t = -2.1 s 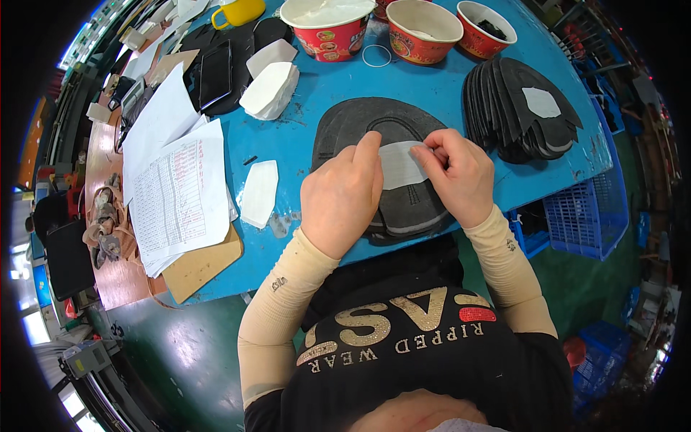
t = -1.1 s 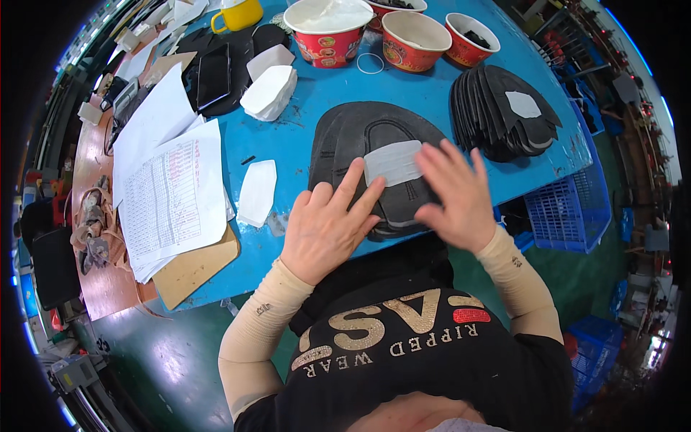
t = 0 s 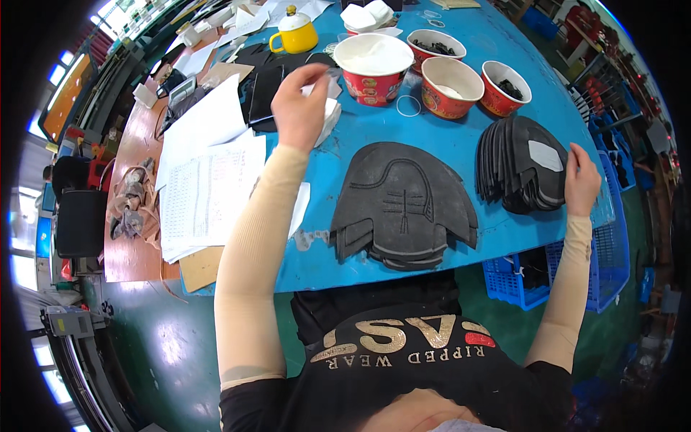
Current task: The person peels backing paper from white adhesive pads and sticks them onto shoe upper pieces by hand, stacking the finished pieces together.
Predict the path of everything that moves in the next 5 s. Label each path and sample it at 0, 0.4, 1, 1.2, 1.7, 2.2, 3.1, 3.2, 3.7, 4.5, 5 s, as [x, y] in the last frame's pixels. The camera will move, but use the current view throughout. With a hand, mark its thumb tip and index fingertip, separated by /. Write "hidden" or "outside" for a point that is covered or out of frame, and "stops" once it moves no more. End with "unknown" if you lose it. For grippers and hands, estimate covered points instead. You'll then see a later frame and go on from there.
white adhesive pad: [300, 205] [300, 205] [296, 211] [308, 238] [315, 176] [302, 226] [387, 206] [395, 205] [396, 212] [412, 276] [405, 201]
white adhesive pad: hidden hidden hidden hidden hidden hidden hidden hidden hidden [335, 233] [292, 228]
left hand: [325, 76]/[323, 69] [346, 64]/[344, 45] [292, 216]/[293, 209] [306, 231]/[311, 229] [318, 251]/[318, 229] [309, 227]/[284, 202] [395, 237]/[399, 215] [394, 235]/[401, 214] [395, 235]/[396, 215] [306, 212]/[313, 210] [331, 237]/[331, 226]
right hand: [569, 154]/[574, 143] [564, 213]/[566, 198] [387, 228]/[379, 211] [335, 226]/[330, 210] [344, 166]/[346, 150] [334, 205]/[335, 197] [412, 223]/[410, 202] [414, 222]/[417, 204] [407, 223]/[409, 206] [442, 287]/[445, 273] [425, 190]/[427, 188]

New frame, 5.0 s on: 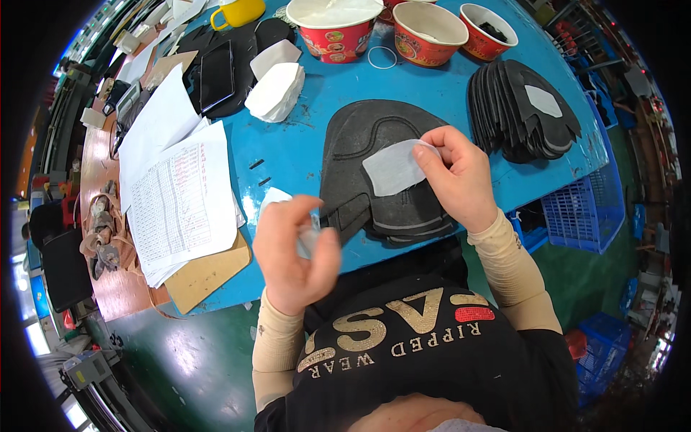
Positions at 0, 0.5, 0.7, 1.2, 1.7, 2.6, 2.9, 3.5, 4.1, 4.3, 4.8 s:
black shoe upper piece: [391, 164] [391, 164] [391, 164] [391, 164] [391, 164] [391, 164] [391, 164] [470, 122] [544, 110] stops
white adhesive pad: [397, 167] [399, 165] [403, 162] [394, 171] [391, 171] [391, 171] [391, 171] [476, 141] [548, 106] stops
white adhesive pad: [274, 203] [274, 203] [274, 203] [274, 203] [274, 203] [274, 203] [303, 247] [312, 273] [397, 221] [366, 224] [361, 188]
left hand: [319, 227]/[317, 215] [397, 230]/[415, 202] [389, 210]/[403, 178] [359, 216]/[374, 180] [354, 216]/[366, 183] [335, 230]/[340, 203] [283, 239]/[286, 211] [322, 271]/[297, 215] [386, 205]/[391, 141] [353, 214]/[355, 154] [341, 229]/[323, 196]
right hand: [418, 151]/[420, 148] [419, 153]/[423, 151] [428, 159]/[435, 149] [402, 228]/[409, 152] [395, 213]/[409, 138] [432, 166]/[449, 153] [568, 112]/[573, 107] [543, 126]/[550, 116] [494, 154]/[492, 116] [404, 213]/[408, 183] [399, 197]/[412, 176]

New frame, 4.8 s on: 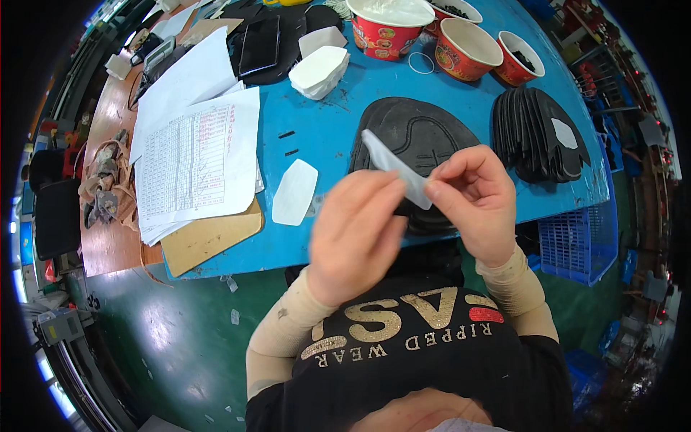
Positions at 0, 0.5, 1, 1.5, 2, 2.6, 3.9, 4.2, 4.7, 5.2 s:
white adhesive pad: [397, 170] [415, 196] [427, 196] [418, 195] [421, 178] [418, 179] [416, 184] [398, 171] [377, 200] [439, 175]
left hand: [369, 206]/[366, 167] [419, 213]/[422, 187] [422, 209]/[430, 189] [416, 212]/[419, 189] [401, 203]/[407, 189] [395, 199]/[410, 182] [389, 191]/[390, 185] [395, 199]/[397, 189] [346, 191]/[356, 191] [418, 213]/[390, 151]
right hand: [430, 184]/[446, 167] [435, 192]/[443, 176] [448, 192]/[453, 179] [440, 191]/[445, 176] [422, 200]/[433, 190] [413, 200]/[429, 181] [430, 198]/[442, 174] [401, 212]/[417, 193] [527, 160]/[531, 160] [468, 167]/[458, 165]

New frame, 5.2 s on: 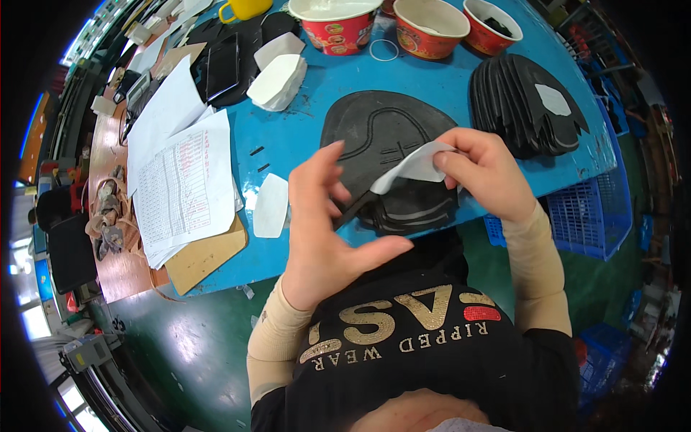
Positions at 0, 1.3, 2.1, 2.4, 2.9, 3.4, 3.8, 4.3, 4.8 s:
black shoe upper piece: [394, 153] [394, 153] [394, 153] [394, 153] [393, 152] [551, 87] [548, 101] stops
white adhesive pad: [413, 166] [406, 143] [407, 156] [405, 154] [402, 154] [556, 92] [553, 98] stops
left hand: [383, 213]/[345, 153] [385, 155]/[377, 131] [413, 242]/[391, 158] [401, 245]/[395, 173] [396, 239]/[390, 171] [372, 237]/[329, 175] [360, 228]/[321, 180] [369, 227]/[347, 188] [296, 201]/[285, 195]
right hand: [441, 154]/[431, 153] [437, 141]/[442, 139] [432, 187]/[432, 149] [444, 177]/[446, 150] [445, 148]/[462, 127] [592, 90]/[592, 87] [567, 58]/[562, 44] outside [366, 15]/[358, 3]

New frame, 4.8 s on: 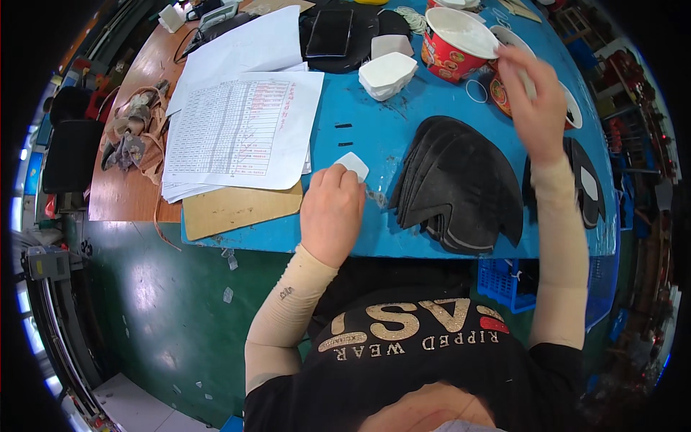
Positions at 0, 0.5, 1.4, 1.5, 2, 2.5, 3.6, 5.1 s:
white adhesive pad: [348, 171] [413, 225] [440, 217] [440, 217] [436, 207] [430, 195] [488, 200] [468, 193]
white adhesive pad: hidden hidden hidden hidden hidden [561, 246] [519, 263] hidden
left hand: [359, 188]/[352, 178] [383, 215]/[387, 207] [439, 238]/[441, 208] [438, 236]/[440, 208] [417, 211]/[423, 202] [415, 197]/[417, 189] [464, 209]/[458, 158] [454, 261]/[469, 196]
right hand: [503, 66]/[500, 53] [440, 211]/[436, 193] [452, 223]/[442, 217] [449, 225]/[440, 219] [457, 212]/[452, 210] [555, 200]/[548, 201] [506, 215]/[494, 210] [474, 241]/[484, 212]

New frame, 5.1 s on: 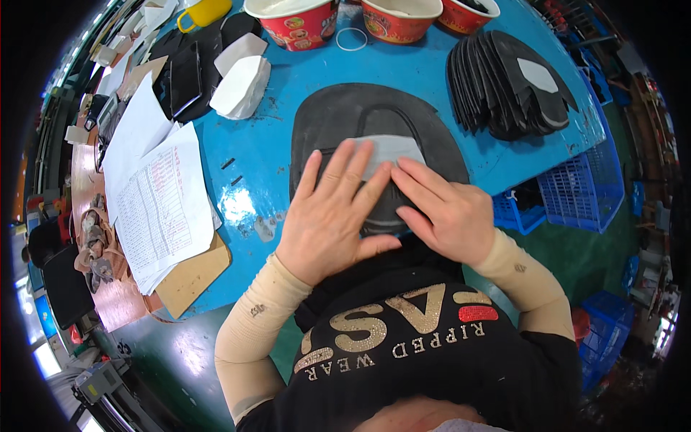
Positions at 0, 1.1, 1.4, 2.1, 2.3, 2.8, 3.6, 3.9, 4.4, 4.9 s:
black shoe upper piece: [380, 154] [523, 75] stops
white adhesive pad: [385, 156] [520, 69] [527, 65] stops
white adhesive pad: hidden hidden [498, 119] [336, 194] [339, 187] [362, 195] [377, 178] [368, 180] [370, 193] [383, 200]
left hand: [397, 241]/[381, 163] [361, 234]/[306, 186] [422, 232]/[385, 154] [323, 211]/[313, 195] [353, 221]/[327, 201] [373, 216]/[362, 187] [364, 200]/[363, 184] [356, 199]/[360, 183] [353, 210]/[359, 192] [348, 207]/[350, 198]
right hand: [413, 206]/[407, 172] [573, 75]/[572, 75] [547, 92]/[508, 61] [386, 165]/[382, 139] [379, 185]/[394, 151] [378, 195]/[381, 166] [386, 188]/[402, 159] [386, 185]/[399, 159] [380, 176]/[368, 149] [380, 179]/[377, 165]

